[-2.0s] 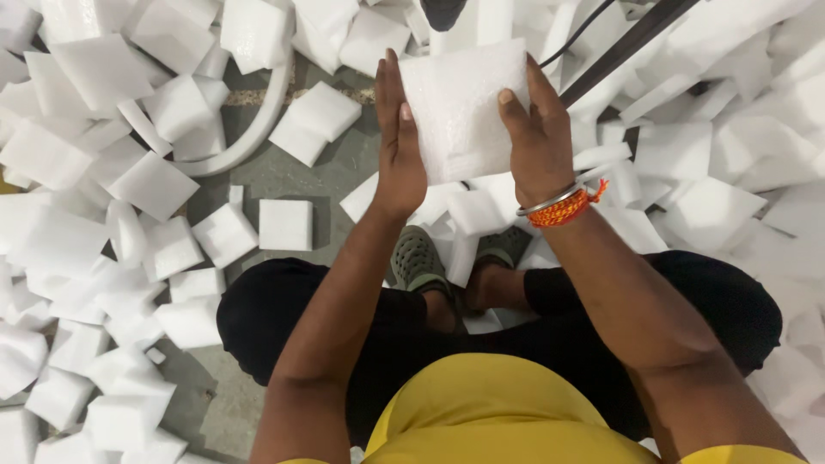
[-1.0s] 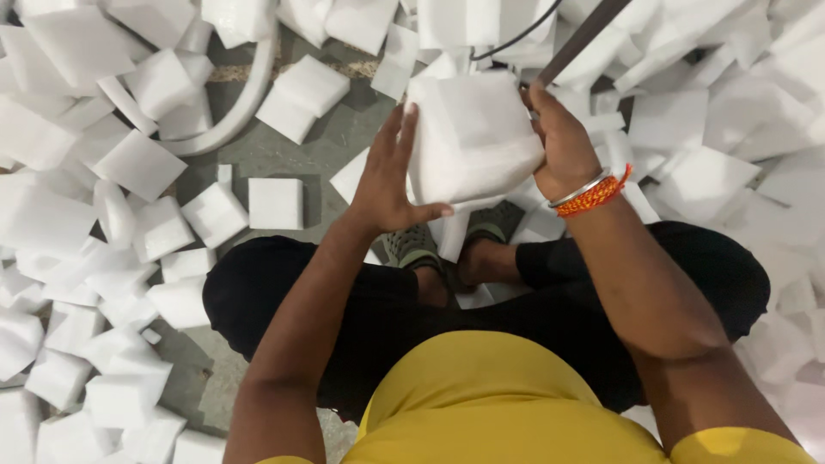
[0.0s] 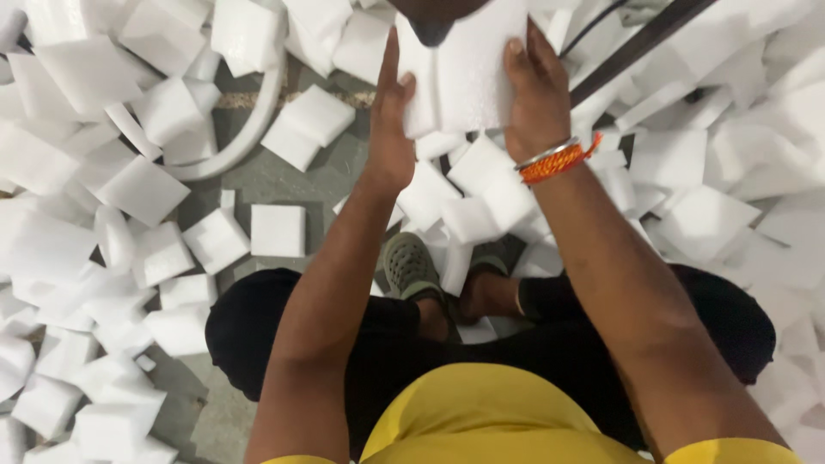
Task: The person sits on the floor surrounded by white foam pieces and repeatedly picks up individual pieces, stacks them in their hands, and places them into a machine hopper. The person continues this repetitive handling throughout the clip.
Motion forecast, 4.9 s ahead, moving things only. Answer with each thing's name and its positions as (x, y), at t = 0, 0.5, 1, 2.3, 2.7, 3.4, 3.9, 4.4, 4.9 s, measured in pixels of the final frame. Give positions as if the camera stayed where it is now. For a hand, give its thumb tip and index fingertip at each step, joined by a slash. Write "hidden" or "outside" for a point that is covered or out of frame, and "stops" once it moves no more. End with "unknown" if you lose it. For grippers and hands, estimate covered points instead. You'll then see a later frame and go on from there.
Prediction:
white foam corner piece: (462, 75) (470, 56) (473, 151) (463, 110) (460, 129) (447, 81) (438, 92) (286, 160) outside
left hand: (405, 86)/(393, 33) (388, 51)/outside (422, 157)/(417, 113) (394, 96)/(418, 82) (398, 117)/(427, 106) (398, 66)/(377, 35) (379, 95)/(389, 61) (230, 175)/(245, 180) outside/(19, 460)
right hand: (514, 45)/(510, 14) (529, 9)/outside (503, 134)/(510, 94) (510, 59)/(531, 16) (492, 88)/(520, 39) (506, 81)/(515, 48) (465, 111)/(486, 71) (435, 210)/(440, 181) (435, 220)/(435, 204)

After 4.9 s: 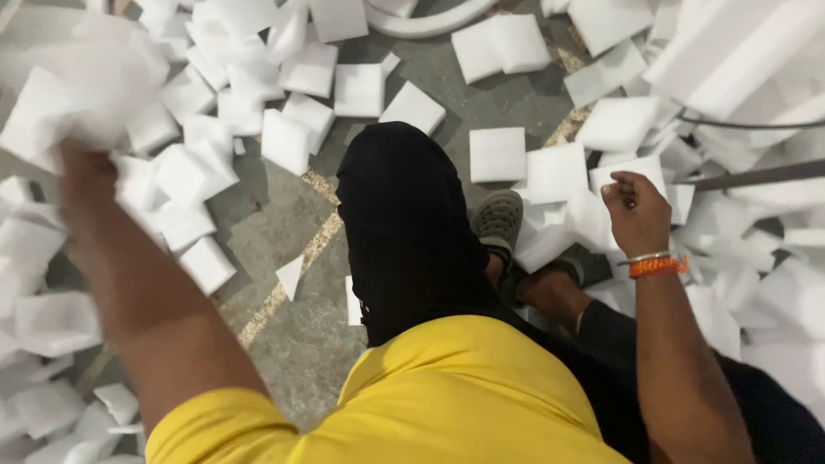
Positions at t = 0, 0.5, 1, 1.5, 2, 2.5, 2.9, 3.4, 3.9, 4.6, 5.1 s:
white foam square: (414, 108) (414, 108) (414, 108) (504, 169) (572, 129) (632, 165) (633, 174) (640, 169) (637, 154) (736, 54) (675, 117)
white foam square: (590, 219) (590, 219) (590, 219) (608, 223) (721, 190) (747, 201) (725, 199) (719, 200) (718, 179) outside (735, 138)
left hand: (156, 160)/(157, 141) (372, 52)/(372, 24) (514, 180)/(524, 116) (517, 170)/(503, 128) (590, 117)/(569, 98) (630, 131)/(621, 112) (655, 171)/(648, 132) (673, 188)/(654, 119) (660, 145)/(654, 122) outside (697, 93)/(706, 75)
right hand: (606, 187)/(616, 175) (646, 223)/(659, 209) (654, 266)/(683, 239) (614, 237)/(628, 215) (724, 213)/(758, 195) (779, 224)/(816, 192) (745, 214)/(810, 189) (746, 214)/(815, 188) (765, 185)/(786, 158) outside (796, 142)/outside

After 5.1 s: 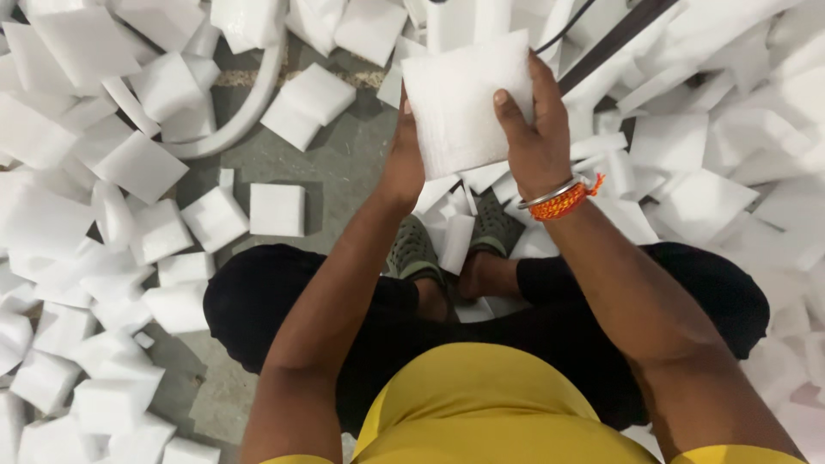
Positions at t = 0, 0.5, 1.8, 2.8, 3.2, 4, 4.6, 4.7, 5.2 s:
white foam square: (418, 119) (444, 154) (416, 40) (433, 141) (443, 155) (427, 139) (420, 100) (423, 119) (404, 113)
white foam square: (474, 103) (489, 142) (477, 36) (481, 133) (494, 142) (481, 132) (480, 95) (478, 112) (459, 108)
left hand: (409, 99)/(419, 70) (454, 195)/(421, 113) (398, 27)/outside (429, 140)/(409, 103) (457, 198)/(421, 117) (409, 117)/(426, 113) (402, 74)/(434, 76) (400, 95)/(423, 86) (410, 106)/(389, 76)
right hand: (499, 94)/(519, 49) (522, 124)/(519, 100) outside (496, 129)/(508, 91) (539, 118)/(516, 116) (519, 88)/(513, 60) (497, 46)/(507, 5) (496, 64)/(499, 37) (511, 82)/(514, 60)

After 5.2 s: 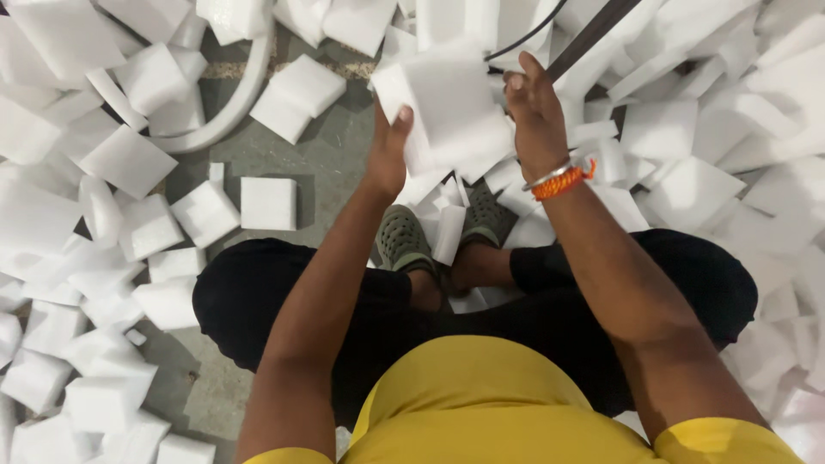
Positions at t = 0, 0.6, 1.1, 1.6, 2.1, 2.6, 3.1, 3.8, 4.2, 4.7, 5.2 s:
white foam square: (402, 113) (404, 20) (360, 89) (84, 317) outside hidden hidden hidden hidden hidden hidden
white foam square: (458, 110) (466, 12) (418, 90) (134, 284) hidden hidden hidden hidden hidden hidden hidden
white foam block: (165, 304) (165, 304) (165, 304) (165, 304) (165, 304) (165, 304) (160, 298) (248, 269) (189, 215) (385, 281) (387, 290)
left hand: (410, 106)/(387, 75) outside (379, 95)/(368, 93) (66, 327)/(56, 346) outside (158, 311)/(93, 316) (190, 288)/(136, 289) (259, 274)/(225, 272) (181, 234)/(149, 220) (393, 272)/(399, 246) (384, 320)/(408, 262)
right hand: (511, 84)/(514, 62) outside (434, 107)/(449, 63) (427, 200)/(427, 180) (424, 212)/(425, 193) (449, 219)/(455, 201) (468, 221)/(476, 201) (466, 204)/(476, 185) (480, 192)/(489, 177) (489, 188)/(498, 173) (551, 147)/(565, 120)

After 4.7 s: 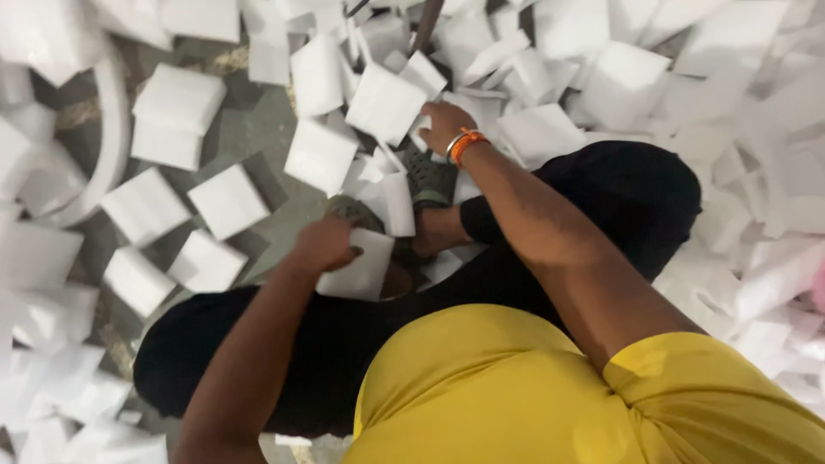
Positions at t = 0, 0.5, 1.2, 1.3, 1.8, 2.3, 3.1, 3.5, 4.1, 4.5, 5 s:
white foam block: (358, 266) (364, 273) (378, 238) (383, 238) (369, 216) (316, 148) (325, 158) (305, 122) (254, 19) (275, 69) (330, 119)
white foam slab: (464, 45) (455, 52) (467, 99) (453, 110) (451, 112) (395, 96) (356, 135) (340, 91) outside (305, 27) (355, 94)
left hand: (356, 256)/(354, 228) (365, 306)/(370, 240) (390, 255)/(364, 198) (391, 259)/(373, 195) (376, 223)/(352, 173) (274, 146)/(303, 125) (317, 163)/(264, 107) (261, 109)/(268, 77) outside (214, 46)/outside (334, 163)/(278, 97)
right hand: (421, 136)/(426, 117) (466, 70)/(470, 35) (497, 89)/(477, 79) (495, 109)/(472, 101) (476, 144)/(467, 87) (420, 126)/(411, 55) (365, 144)/(370, 68) (350, 64)/(341, 39) outside outside (374, 59)/(366, 57)

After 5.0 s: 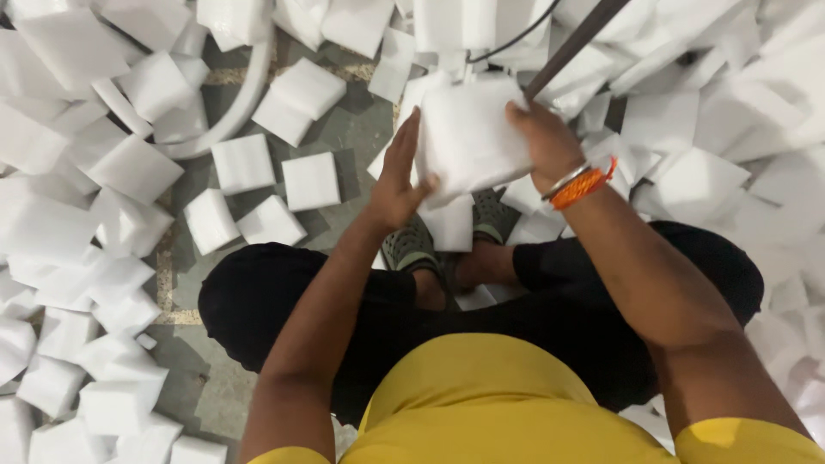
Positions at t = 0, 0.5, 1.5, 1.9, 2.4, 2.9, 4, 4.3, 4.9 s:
white foam block: (436, 144) (420, 130) (407, 39) (409, 24) (408, 88) (429, 136) (384, 98) (372, 50) (381, 95)
white foam slab: (480, 131) (475, 128) (467, 34) (465, 22) (458, 83) (474, 120) (451, 96) (446, 59) (442, 86)
left hand: (443, 184)/(414, 114) (441, 177)/(397, 105) (392, 44)/outside (370, 12)/outside (398, 105)/(384, 67) (448, 186)/(397, 93) (400, 121)/(392, 73) (382, 85)/(377, 11) (402, 114)/(368, 64)
right hand: (508, 108)/(495, 103) (533, 105)/(505, 84) (497, 6)/outside outside (474, 77)/(496, 44) (512, 102)/(493, 108) (479, 43)/(475, 15) outside (478, 34)/(482, 18)

